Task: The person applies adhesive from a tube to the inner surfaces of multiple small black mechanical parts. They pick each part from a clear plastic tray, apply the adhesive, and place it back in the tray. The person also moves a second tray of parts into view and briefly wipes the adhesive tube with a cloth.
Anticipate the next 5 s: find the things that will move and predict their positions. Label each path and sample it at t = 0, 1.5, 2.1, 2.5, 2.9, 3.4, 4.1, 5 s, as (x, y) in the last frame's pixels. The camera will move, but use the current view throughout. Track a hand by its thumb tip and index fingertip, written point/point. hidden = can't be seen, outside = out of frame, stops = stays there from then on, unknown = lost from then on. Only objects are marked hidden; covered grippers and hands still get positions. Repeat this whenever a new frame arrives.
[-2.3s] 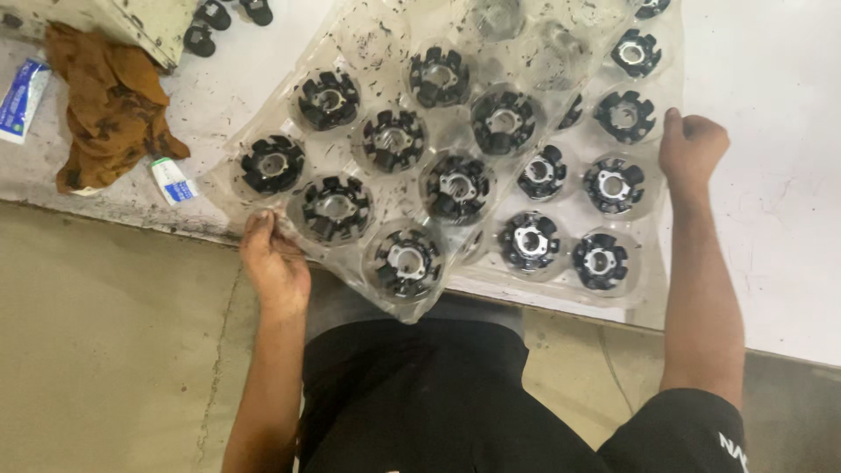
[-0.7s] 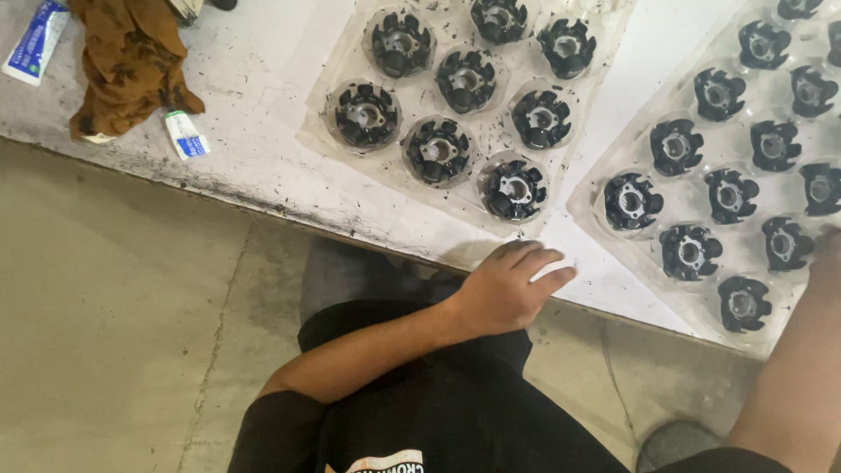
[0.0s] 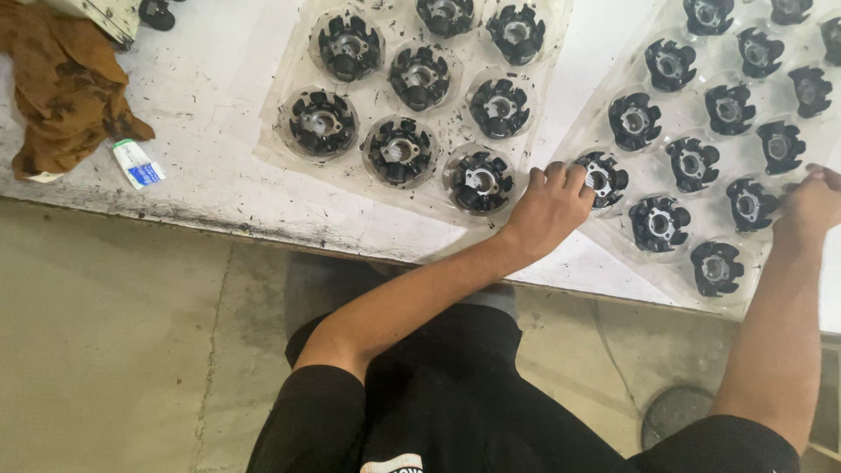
clean clear plastic tray: (716, 138) (644, 118) (658, 181) stops
white and blue adhesive tube: (137, 163) (128, 158) (463, 272) (629, 347) (618, 342) (520, 341) (499, 364) (504, 362)
black stator with metal hub: (599, 180) (599, 180) (599, 180) (570, 246) (567, 271) (440, 249) (431, 299) (434, 281)
left hand: (568, 201)/(567, 199) (141, 146)/(102, 144) (462, 285)/(459, 269) (566, 294)/(563, 264) (587, 307)/(570, 272) (420, 258)/(440, 202) (436, 309)/(465, 275) (401, 284)/(434, 253)
right hand: (829, 143)/(816, 130) (710, 170)/(712, 161) (480, 314)/(503, 279) (626, 358)/(647, 343) (614, 355)/(645, 355) (516, 342)/(557, 351) (495, 370)/(514, 382) (498, 367)/(523, 378)

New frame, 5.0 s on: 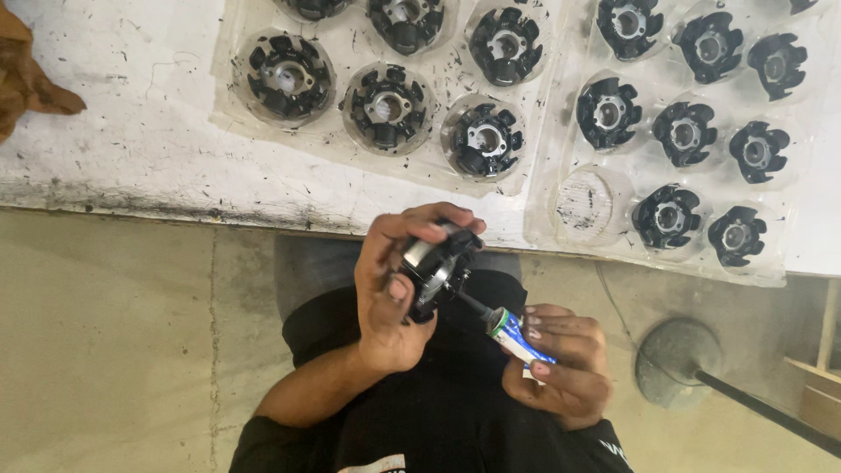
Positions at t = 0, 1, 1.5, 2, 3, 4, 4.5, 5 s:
clear plastic tray with black specks: (394, 72) (394, 72) (394, 72) (394, 72) (405, 39) (403, 55) (393, 71) (393, 71)
white and blue adhesive tube: (515, 339) (517, 332) (662, 388) (653, 359) (595, 314) (520, 252) (504, 271) (501, 277)
black stator with metal hub: (438, 272) (439, 261) (536, 237) (597, 211) (587, 199) stops
black stator with metal hub: hidden hidden hidden hidden hidden outside outside (308, 47)
left hand: (400, 280)/(435, 235) (392, 237)/(438, 212) (524, 193)/(547, 190) (598, 206)/(604, 191) (333, 151)/(318, 128) (368, 240)/(363, 247) (309, 36)/(297, 7) (318, 76)/(305, 79)
right hand: (508, 344)/(539, 359) (508, 337)/(546, 351) (659, 389)/(696, 413) (655, 362)/(690, 385) (595, 324)/(640, 333) (516, 261)/(552, 263) (500, 278)/(538, 277) (492, 284)/(534, 282)

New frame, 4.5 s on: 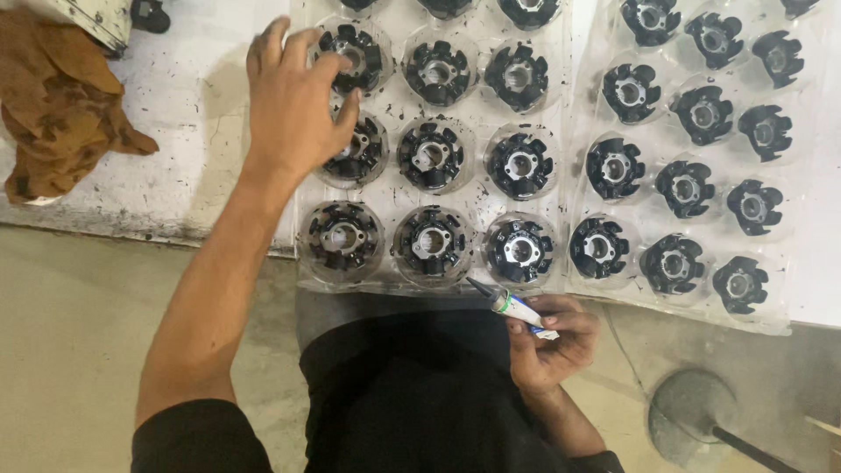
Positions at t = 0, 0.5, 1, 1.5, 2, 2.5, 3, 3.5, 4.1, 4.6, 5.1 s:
white and blue adhesive tube: (520, 311) (517, 318) (507, 330) (493, 349) (492, 345) (493, 345) (500, 339) (498, 339) (527, 328) (517, 329) (548, 324)
black stator with metal hub: (350, 60) (356, 110) (362, 252) (406, 295) (413, 285) (413, 282) (417, 276) (418, 275) (359, 112) (351, 65) (351, 65)
black stator with metal hub: (356, 3) (356, 3) (356, 3) hidden hidden hidden hidden hidden hidden outside (345, 1)
left hand: (352, 98)/(343, 74) (360, 133)/(346, 133) (330, 269)/(357, 202) (387, 313)/(427, 267) (393, 298)/(435, 260) (380, 286)/(424, 252) (372, 262)/(415, 230) (375, 252)/(420, 232) (321, 87)/(346, 74) (358, 20)/(353, 4) outside
right hand: (516, 318)/(553, 319) (508, 324)/(548, 324) (500, 332)/(541, 335) (487, 349)/(528, 366) (490, 348)/(506, 367) (490, 351)/(506, 366) (489, 338)/(527, 359) (486, 337)/(525, 356) (517, 329)/(562, 340) (509, 331)/(549, 341) (542, 333)/(580, 333)

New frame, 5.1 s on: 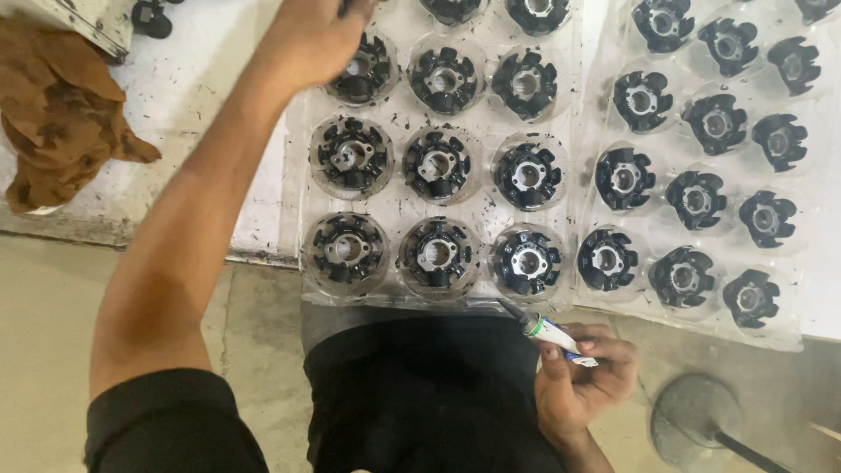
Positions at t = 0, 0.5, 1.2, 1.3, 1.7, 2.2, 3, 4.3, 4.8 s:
white and blue adhesive tube: (555, 336) (503, 344) (490, 370) (490, 371) (493, 373) (500, 367) (509, 364) (524, 340) (528, 330)
black stator with metal hub: (352, 7) (368, 254) (414, 324) (418, 324) (423, 315) (421, 306) (431, 297) hidden hidden
left hand: outside (322, 289)/(357, 204) (411, 358)/(440, 300) (414, 357)/(441, 299) (413, 339)/(442, 292) (376, 311)/(414, 274) (385, 278)/(433, 252) unknown
right hand: (549, 345)/(588, 346) (498, 347)/(540, 347) (485, 374)/(517, 392) (490, 380)/(508, 397) (491, 376)/(511, 396) (497, 371)/(521, 387) (502, 361)/(536, 385) (511, 341)/(552, 357) (518, 331)/(556, 346)

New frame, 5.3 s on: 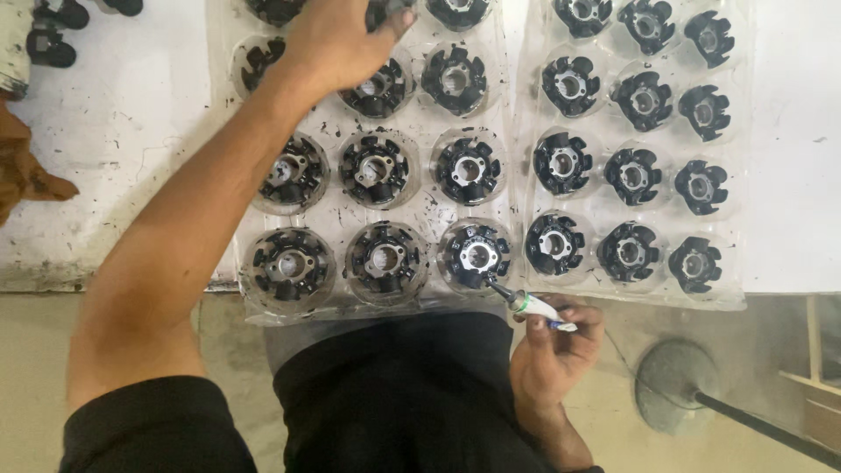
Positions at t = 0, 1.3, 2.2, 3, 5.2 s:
white and blue adhesive tube: (539, 309) (459, 380) (462, 378) (468, 371) (480, 354)
black stator with metal hub: (385, 14) (328, 386) (339, 357) (359, 331) (374, 13)
left hand: (410, 19)/(383, 6) (366, 364)/(399, 317) (345, 340)/(382, 303) (342, 311)/(376, 276) (446, 96)/(436, 82)
right hand: (534, 319)/(566, 316) (458, 381)/(484, 395) (465, 386)/(481, 397) (464, 375)/(491, 390) (471, 357)/(506, 366)

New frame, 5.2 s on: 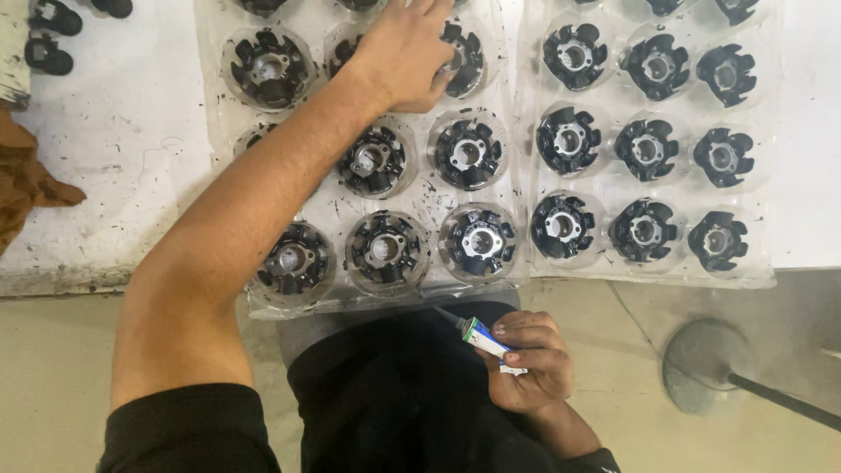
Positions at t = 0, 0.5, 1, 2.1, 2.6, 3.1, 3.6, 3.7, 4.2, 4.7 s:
white and blue adhesive tube: (488, 342) (508, 343) (537, 338) (484, 358) (481, 357) (482, 356) (487, 352) (484, 353) (483, 355) (510, 330)
black stator with metal hub: hidden hidden outside (387, 319) (395, 309) (395, 304) (396, 298) (400, 300) (398, 299) (380, 266)
right hand: (479, 344)/(515, 353) (500, 346)/(535, 356) (531, 340)/(567, 348) (478, 360)/(505, 377) (483, 361)/(494, 377) (484, 359)/(493, 375) (477, 347)/(511, 370) (478, 350)/(504, 373) (478, 354)/(507, 374) (499, 330)/(542, 336)

